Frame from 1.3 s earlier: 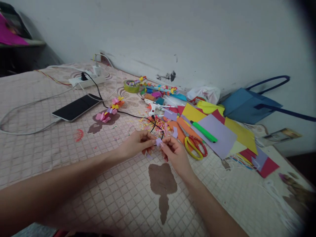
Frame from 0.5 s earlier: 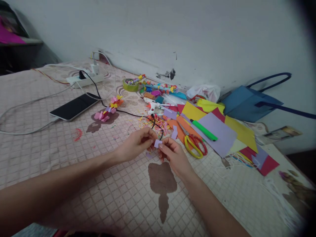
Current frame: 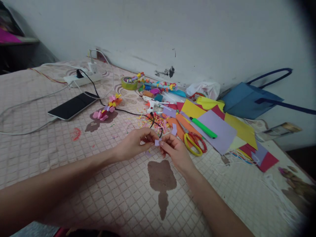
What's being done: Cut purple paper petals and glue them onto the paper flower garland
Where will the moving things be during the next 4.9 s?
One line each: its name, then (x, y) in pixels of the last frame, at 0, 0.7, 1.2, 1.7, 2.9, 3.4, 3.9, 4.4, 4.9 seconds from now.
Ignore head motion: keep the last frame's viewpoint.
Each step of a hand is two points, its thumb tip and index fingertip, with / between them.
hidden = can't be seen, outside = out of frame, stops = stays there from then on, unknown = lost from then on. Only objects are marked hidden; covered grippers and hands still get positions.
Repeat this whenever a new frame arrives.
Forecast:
left hand: (154, 144)/(159, 142) (156, 147)/(157, 147) (158, 145)/(154, 146) (157, 148)/(156, 145) (157, 147)/(156, 147) (157, 146)/(153, 148) (157, 148)/(152, 151) (154, 146)/(150, 151) (148, 152)/(149, 153)
right hand: (160, 142)/(162, 144) (159, 143)/(159, 141) (160, 142)/(159, 143) (159, 144)/(159, 143) (158, 143)/(159, 147) (160, 141)/(158, 147) (157, 144)/(158, 150) (155, 147)/(157, 151) (158, 146)/(160, 149)

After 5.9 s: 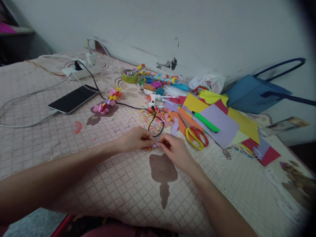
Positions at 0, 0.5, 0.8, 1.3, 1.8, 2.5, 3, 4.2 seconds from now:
small purple paper piece: (157, 142) (156, 140) (156, 143) (158, 143) (157, 142) (158, 138) hidden (154, 131)
yellow and red scissors: (192, 132) (192, 132) (192, 132) (192, 132) (192, 132) (192, 132) (192, 132) (201, 124)
left hand: (157, 144)/(155, 149) (157, 145)/(156, 147) (158, 149)/(156, 149) (159, 145)/(157, 149) (158, 146)/(156, 149) (159, 141)/(156, 144) (157, 145)/(152, 149) (156, 135)/(153, 133)
right hand: (159, 144)/(160, 147) (159, 140)/(159, 142) (158, 141)/(158, 145) (158, 141)/(160, 145) (158, 141)/(159, 145) (163, 135)/(161, 143) (180, 127)/(179, 131) (203, 126)/(203, 128)

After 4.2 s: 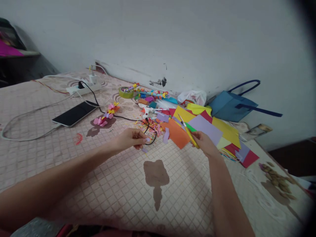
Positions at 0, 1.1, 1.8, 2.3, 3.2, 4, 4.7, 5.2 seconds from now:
small purple paper piece: (148, 140) (151, 148) (152, 148) (151, 146) (154, 144) (146, 128) (145, 123) (145, 123)
yellow and red scissors: (188, 132) (164, 140) (163, 140) (163, 141) (166, 138) (164, 139) (158, 148) (158, 148)
left hand: (149, 143)/(146, 142) (154, 153)/(149, 154) (154, 150)/(149, 153) (154, 148)/(149, 151) (155, 147)/(152, 148) (148, 127)/(144, 130) (146, 122)/(143, 125) (146, 122)/(143, 125)
right hand: (189, 134)/(190, 136) (152, 145)/(159, 145) (151, 146)/(158, 146) (152, 146)/(158, 146) (154, 144)/(160, 144) (158, 141)/(158, 145) (151, 150)/(155, 156) (151, 150)/(156, 155)

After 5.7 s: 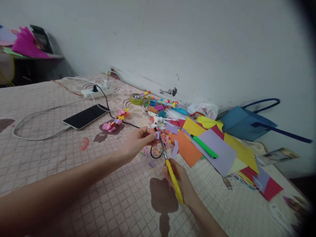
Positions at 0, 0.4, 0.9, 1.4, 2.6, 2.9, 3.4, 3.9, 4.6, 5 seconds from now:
small purple paper piece: (157, 136) (157, 135) (157, 135) (157, 135) (156, 135) (155, 135) (155, 135) (156, 138) (158, 141) (160, 146)
yellow and red scissors: (168, 164) (168, 164) (168, 164) (168, 164) (169, 164) (169, 164) (169, 164) (170, 163) (171, 161) (174, 160)
left hand: (159, 135)/(155, 138) (159, 134)/(155, 137) (159, 135)/(156, 137) (158, 134)/(155, 136) (157, 134)/(154, 137) (157, 136)/(154, 137) (157, 136)/(153, 137) (158, 138)/(154, 139) (160, 140)/(156, 142) (163, 146)/(159, 146)
right hand: (161, 169)/(166, 173) (161, 170)/(167, 173) (161, 169)/(167, 173) (162, 169)/(166, 173) (163, 166)/(166, 174) (163, 166)/(166, 173) (161, 168)/(166, 173) (165, 164)/(167, 172) (167, 163)/(165, 170) (167, 161)/(168, 168)

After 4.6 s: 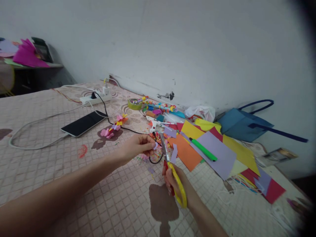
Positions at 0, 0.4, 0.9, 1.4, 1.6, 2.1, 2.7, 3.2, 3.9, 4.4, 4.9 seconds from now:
small purple paper piece: (156, 146) (158, 152) (161, 165) (162, 171) (164, 171) (162, 169) (163, 168) (155, 142) stops
yellow and red scissors: (169, 167) (172, 165) (179, 162) (179, 163) (181, 161) (179, 161) (178, 161) (168, 169) stops
left hand: (158, 145)/(154, 147) (161, 152)/(158, 151) (165, 164)/(159, 160) (166, 172)/(162, 169) (166, 170)/(167, 170) (165, 170)/(163, 164) (165, 168)/(160, 170) (157, 142)/(154, 145) stops
right hand: (165, 168)/(164, 176) (165, 166)/(167, 174) (167, 166)/(170, 169) (165, 168)/(169, 168) (168, 168)/(170, 166) (166, 166)/(168, 167) (167, 165)/(170, 167) (161, 172)/(167, 179) (160, 175)/(166, 179) stops

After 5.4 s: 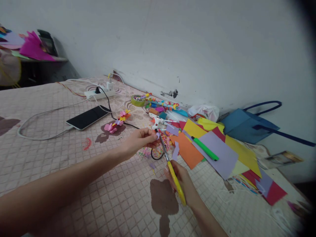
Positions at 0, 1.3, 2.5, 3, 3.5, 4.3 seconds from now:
small purple paper piece: (158, 136) (157, 134) (165, 162) (165, 161) (159, 137) (159, 135)
yellow and red scissors: (169, 165) (169, 165) (181, 157) (179, 158) (170, 165) (169, 166)
left hand: (160, 137)/(156, 139) (158, 134)/(155, 136) (167, 167)/(163, 165) (167, 161)/(163, 163) (160, 138)/(157, 140) (159, 137)/(157, 138)
right hand: (161, 170)/(167, 174) (161, 169)/(167, 175) (168, 164)/(172, 163) (167, 162)/(172, 164) (164, 166)/(167, 173) (161, 169)/(166, 174)

